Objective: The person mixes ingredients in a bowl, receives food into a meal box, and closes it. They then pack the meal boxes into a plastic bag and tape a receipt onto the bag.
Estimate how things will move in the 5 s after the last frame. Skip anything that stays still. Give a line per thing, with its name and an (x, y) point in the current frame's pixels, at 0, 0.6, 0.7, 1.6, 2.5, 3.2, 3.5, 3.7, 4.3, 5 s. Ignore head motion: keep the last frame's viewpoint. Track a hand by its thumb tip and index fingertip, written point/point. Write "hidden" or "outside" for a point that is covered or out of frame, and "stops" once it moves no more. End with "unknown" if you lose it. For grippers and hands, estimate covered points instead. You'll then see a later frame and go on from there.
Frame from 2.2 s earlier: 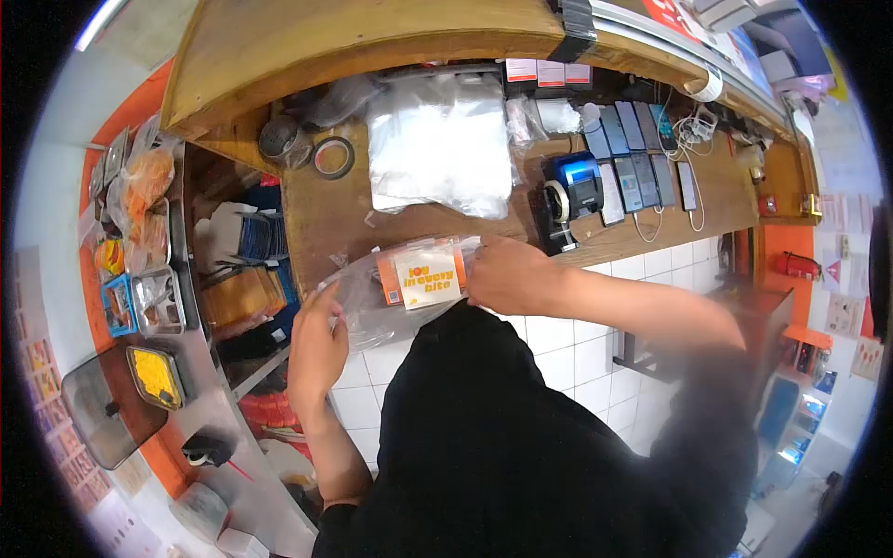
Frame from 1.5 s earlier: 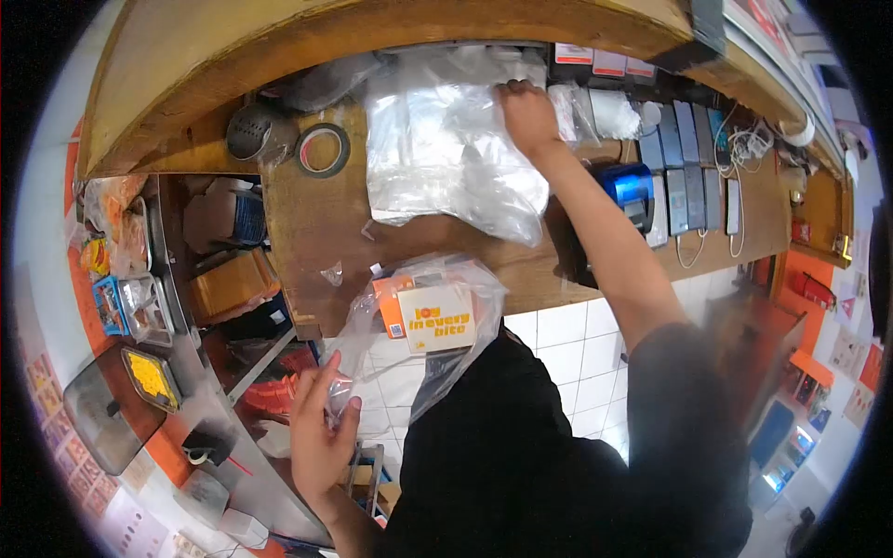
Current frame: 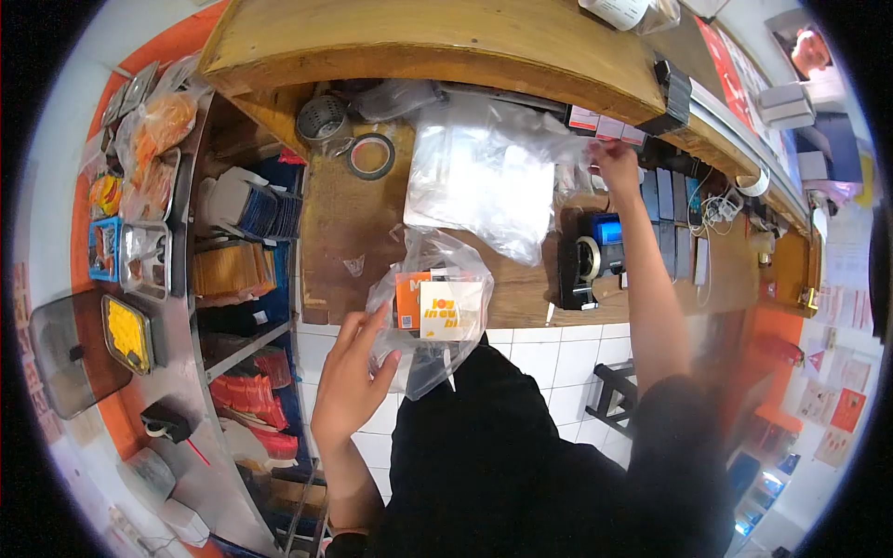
clear plastic carrier bag: (430, 310) (432, 328) (432, 336) (464, 340) (471, 293) (512, 254) (508, 252) (495, 262) (497, 281) (507, 285)
orange meal box: (431, 300) (431, 300) (431, 300) (450, 305) (452, 290) (482, 278) (494, 273) (486, 274) (489, 270) (499, 270)
white paper food pouch with yellow lettering: (451, 311) (443, 331) (445, 339) (462, 330) (476, 285) (510, 270) (516, 263) (506, 270) (495, 261) (499, 267)
left hand: (397, 354)/(384, 304) (368, 355)/(362, 304) (360, 355)/(359, 313) (400, 374)/(362, 298) (484, 282)/(467, 265) (497, 262)/(495, 253) (515, 272)/(498, 246) (498, 284)/(494, 266) (496, 293)/(487, 280) (499, 300)/(490, 288)
right hand: (589, 142)/(590, 137) (478, 315)/(467, 292) (509, 345)/(517, 332) (567, 344)/(562, 295) (583, 215)/(576, 209) (623, 142)/(624, 139) (589, 142)/(587, 137) (589, 139)/(588, 135) (512, 278)/(500, 271) (508, 297)/(504, 285)

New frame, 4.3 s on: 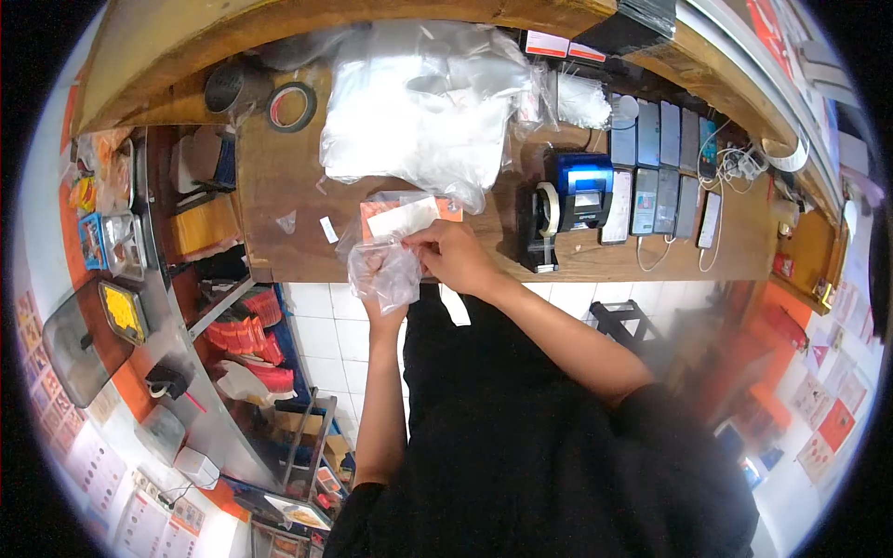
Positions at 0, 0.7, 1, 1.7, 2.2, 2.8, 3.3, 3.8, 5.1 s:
clear plastic carrier bag: (393, 254) (404, 259) (415, 250) (415, 250) (411, 250) (469, 268) (469, 268) (469, 268) (404, 284)
orange meal box: (410, 227) (417, 234) (421, 234) (418, 248) (445, 256) (544, 287) (544, 287) (544, 287) (420, 266)
white paper food pouch with yellow lettering: (405, 223) (407, 231) (410, 228) (413, 236) (428, 238) (451, 254) (451, 254) (451, 254) hidden
white printed receipt: (788, 155) (788, 155) (788, 155) (788, 155) (788, 155) (744, 195) (635, 255) (591, 277) (413, 277)
left hand: (408, 259)/(397, 245) (406, 271)/(395, 258) (415, 265)/(402, 249) (420, 272)/(419, 255) (407, 233)/(392, 217) (634, 261)/(621, 230) (639, 286)/(631, 244) (600, 295)/(596, 269) (385, 269)/(382, 264)
right hand: (421, 245)/(407, 237) (418, 267)/(416, 251) (441, 259)/(439, 246) (436, 267)/(434, 258) (429, 305)/(427, 300) (757, 222)/(757, 208) (660, 246)/(655, 247) (600, 287)/(598, 280) (441, 269)/(448, 263)

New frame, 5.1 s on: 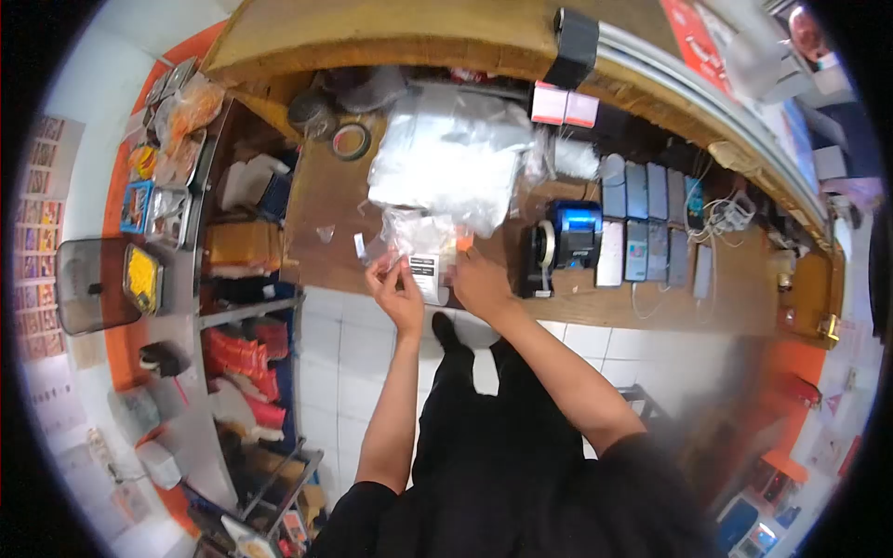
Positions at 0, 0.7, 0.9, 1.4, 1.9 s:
clear plastic carrier bag: (421, 248) (418, 241) (375, 177) outside hidden
orange meal box: (435, 251) (433, 249) (395, 215) hidden hidden
white printed receipt: (427, 276) (427, 278) (411, 225) outside hidden
left hand: (406, 261)/(403, 258) (360, 273)/(348, 262) (316, 318)/(308, 309) (344, 489)/(336, 485) unknown
right hand: (451, 269)/(458, 267) (435, 245)/(433, 232) (396, 149)/(387, 152) outside unknown

